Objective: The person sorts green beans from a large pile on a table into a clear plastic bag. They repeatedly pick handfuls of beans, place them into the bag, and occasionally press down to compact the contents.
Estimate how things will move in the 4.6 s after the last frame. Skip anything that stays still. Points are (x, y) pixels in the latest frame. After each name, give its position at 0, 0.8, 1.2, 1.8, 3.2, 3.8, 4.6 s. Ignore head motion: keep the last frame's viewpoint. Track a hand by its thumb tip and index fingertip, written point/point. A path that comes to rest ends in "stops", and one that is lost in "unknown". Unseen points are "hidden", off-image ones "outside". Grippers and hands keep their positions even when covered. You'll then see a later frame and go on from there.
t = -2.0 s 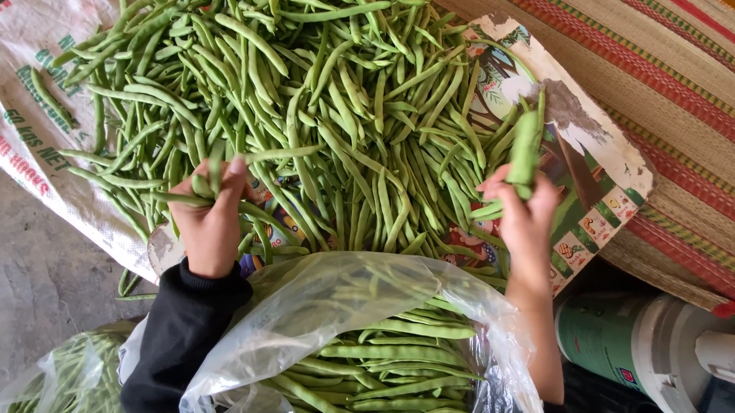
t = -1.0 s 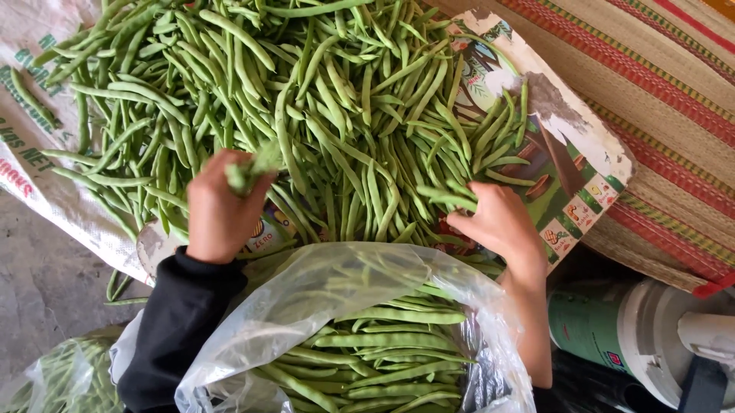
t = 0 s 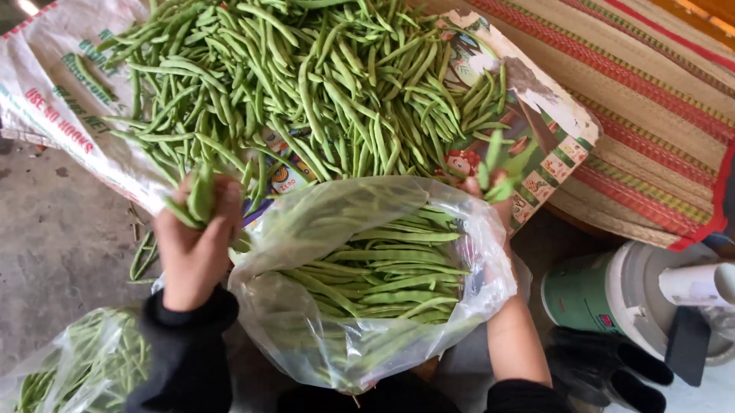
handful of green beans: (200, 197) (331, 259) (349, 264) hidden hidden hidden hidden
handful of green beans: (501, 170) (380, 273) (402, 244) hidden hidden hidden hidden
handful of green beans: hidden hidden hidden hidden hidden (221, 153) (259, 153)
left hand: (237, 189)/(239, 191) (330, 260)/(337, 246) (347, 263)/(352, 226) (304, 260)/(325, 232) (225, 121)/(201, 122) (228, 142)/(203, 136) (272, 162)/(262, 148)
right hand: (518, 167)/(537, 152) (392, 280)/(392, 262) (403, 260)/(412, 237) (371, 270)/(363, 226) (424, 98)/(429, 85) (433, 133)/(434, 124) (439, 143)/(444, 140)

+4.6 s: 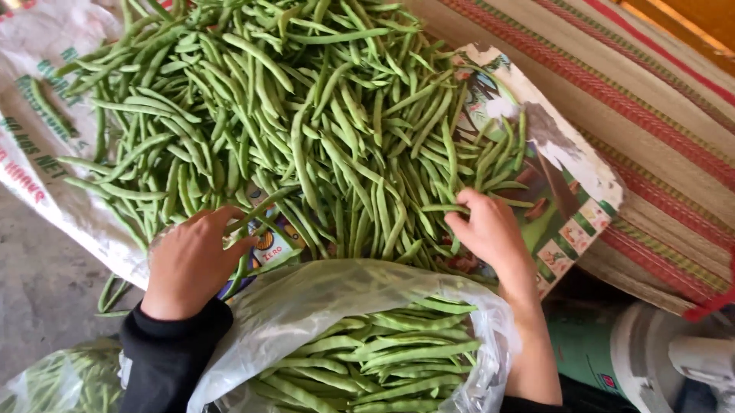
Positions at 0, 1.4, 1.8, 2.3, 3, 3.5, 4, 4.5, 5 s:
handful of green beans: (239, 227) (190, 207) (214, 236) (266, 215) (260, 235) (269, 239) (226, 194) (264, 231) (234, 203)
handful of green beans: (446, 208) (454, 215) (469, 210) (430, 215) (455, 229) (507, 194) (505, 194) (454, 209) (448, 202)
left hand: (254, 240)/(244, 217) (212, 184)/(214, 205) (213, 192)/(213, 227) (298, 218)/(281, 222) (275, 250)/(257, 244) (285, 256)/(264, 245) (246, 206)/(247, 214) (280, 243)/(270, 231) (265, 196)/(275, 207)
right hand: (449, 218)/(455, 212) (444, 229)/(457, 233) (462, 221)/(467, 224) (421, 227)/(436, 231) (454, 249)/(464, 236) (490, 205)/(489, 211) (472, 192)/(480, 218) (433, 209)/(446, 226) (425, 202)/(436, 209)

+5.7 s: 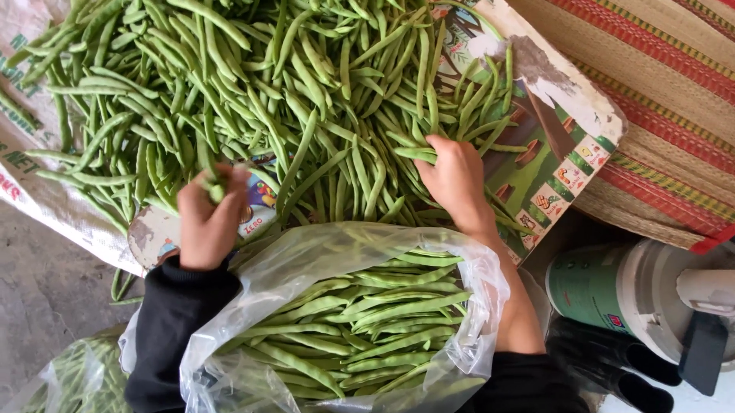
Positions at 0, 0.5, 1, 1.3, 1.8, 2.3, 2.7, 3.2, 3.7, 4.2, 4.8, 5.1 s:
handful of green beans: (211, 178) (205, 209) (166, 196) (209, 178) (249, 189) (351, 359) (330, 335) (328, 364) hidden hidden hidden hidden
handful of green beans: (418, 154) (427, 167) (474, 122) (467, 123) (443, 131) (404, 374) (405, 321) (380, 353) hidden hidden hidden hidden
left hand: (241, 170)/(248, 186) (233, 223)/(206, 217) (196, 167)/(188, 161) (233, 164)/(238, 169) (271, 192)/(264, 196) (328, 374)/(355, 349) (321, 331)/(320, 329) (333, 393)/(340, 301) outside/(333, 360) (201, 57)/(161, 44) (243, 52)/(191, 36) (249, 59)/(183, 41)
right hand: (410, 160)/(420, 159) (422, 180)/(443, 188) (449, 135)/(456, 126) (447, 135)/(455, 128) (424, 146)/(427, 144) (396, 403)/(416, 364) (411, 319)/(416, 308) (374, 365)/(350, 318) (366, 375)/(352, 305) (380, 63)/(427, 15) (346, 54)/(376, 22) (365, 73)/(385, 30)

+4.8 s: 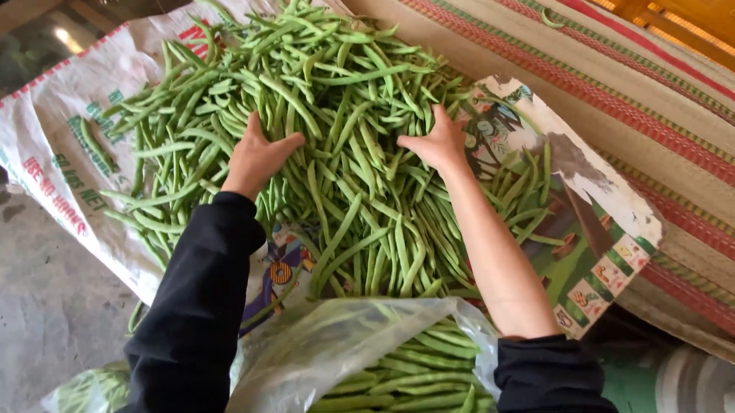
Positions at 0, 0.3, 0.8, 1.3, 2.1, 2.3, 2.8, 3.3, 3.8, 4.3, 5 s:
large clump of green beans: (348, 132) (354, 145) (356, 185) (346, 225) hidden hidden hidden hidden hidden hidden hidden
large clump of green beans: hidden hidden hidden (319, 56) (327, 28) (333, 24) (415, 27) (571, 184) (558, 192) (563, 230) hidden
left hand: (309, 137)/(265, 117) (313, 143)/(258, 121) (324, 182)/(271, 148) (277, 184)/(228, 153) (325, 11)/(295, 29) (334, 29)/(299, 25) (427, 83)/(404, 35) (563, 217)/(545, 159) (549, 213)/(522, 169) (422, 284)/(432, 227) (297, 299)/(285, 282)
right hand: (396, 142)/(425, 116) (411, 160)/(432, 124) (426, 209)/(431, 171) (439, 184)/(453, 160) (347, 14)/(370, 36) (348, 38)/(357, 43) (412, 88)/(413, 62) (547, 207)/(556, 211) (615, 199)/(650, 184) (589, 286)/(607, 285) (494, 324)/(520, 305)

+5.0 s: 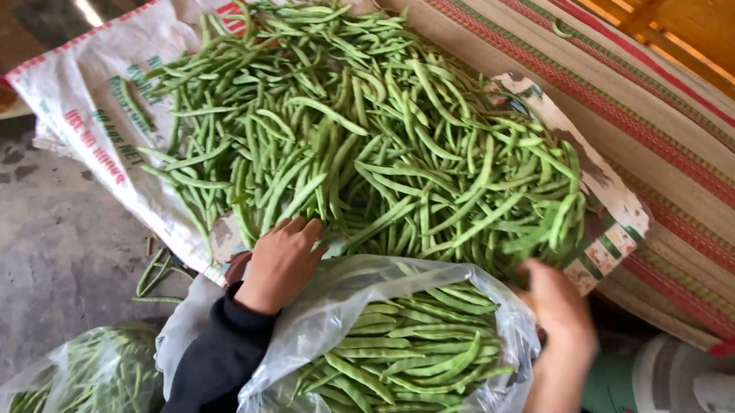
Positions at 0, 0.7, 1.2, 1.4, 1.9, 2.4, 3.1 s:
few green beans: hidden hidden (369, 218) (380, 220) (382, 213) (355, 178) (359, 195)
few green beans: hidden (524, 290) (504, 266) (521, 259) (488, 220) (463, 239) (570, 248)
left hand: (322, 253)/(313, 236) (342, 253)/(331, 248) (364, 234)/(356, 222) (364, 234)/(353, 230) (384, 227)/(381, 210) (378, 190)/(371, 203) (373, 213)/(377, 213)
right hand: (498, 284)/(520, 272) (515, 302)/(516, 299) (498, 286)/(496, 283) (536, 271)/(531, 265) (506, 221)/(504, 217) (474, 251)/(463, 228) (548, 240)/(542, 239)

